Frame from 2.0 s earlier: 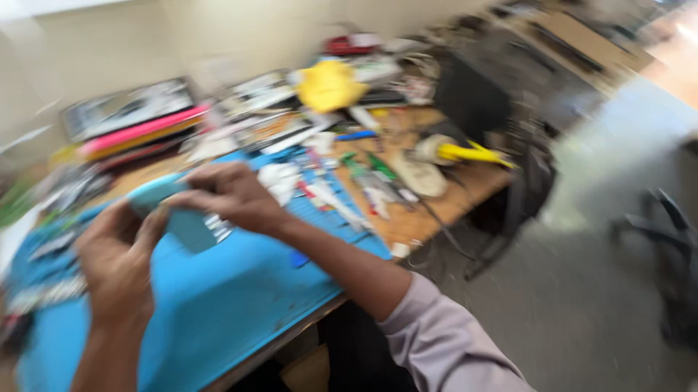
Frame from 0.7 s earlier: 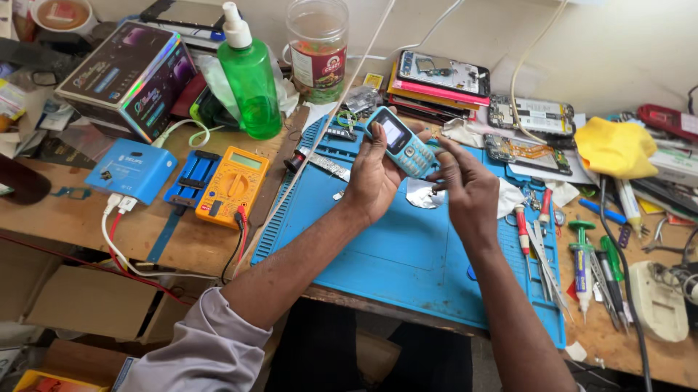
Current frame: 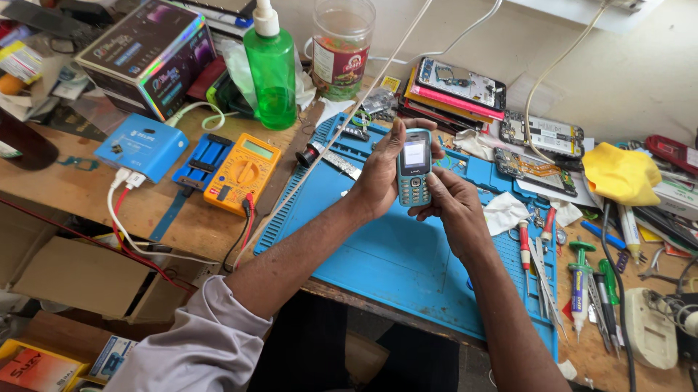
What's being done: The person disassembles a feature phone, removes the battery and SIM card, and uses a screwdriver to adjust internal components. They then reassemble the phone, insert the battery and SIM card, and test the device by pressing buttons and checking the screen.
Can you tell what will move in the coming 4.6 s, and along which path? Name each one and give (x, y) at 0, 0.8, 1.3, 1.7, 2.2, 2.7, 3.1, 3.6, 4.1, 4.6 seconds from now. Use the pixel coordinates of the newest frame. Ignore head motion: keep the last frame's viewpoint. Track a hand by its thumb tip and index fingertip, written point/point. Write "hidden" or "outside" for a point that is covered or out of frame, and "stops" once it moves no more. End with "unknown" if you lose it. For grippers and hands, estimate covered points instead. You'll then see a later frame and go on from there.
light blue feature phone: (414, 168) (531, 145) (523, 108) (492, 127) (482, 121) (476, 128) (472, 130) (475, 130) (469, 138) (472, 130)
right hand: (430, 172)/(413, 168) (546, 145)/(533, 127) (538, 149)/(527, 121) (504, 140)/(497, 111) (487, 151)/(485, 114) (460, 159)/(473, 126) (465, 157)/(474, 125) (471, 156)/(475, 122) (478, 156)/(476, 120) (471, 162)/(473, 122)

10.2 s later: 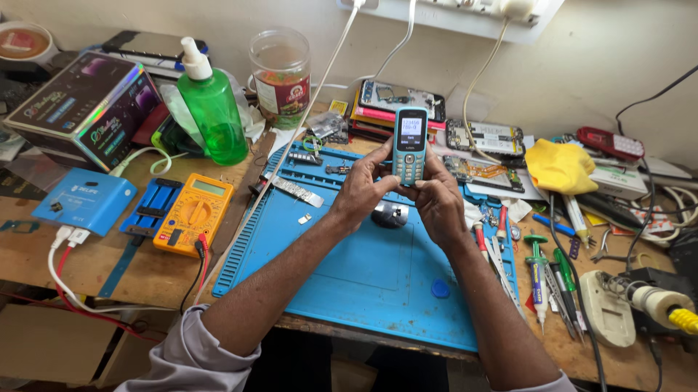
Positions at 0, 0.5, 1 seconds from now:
right hand: (418, 192)/(411, 142) (418, 190)/(413, 144) (426, 175)/(414, 141)

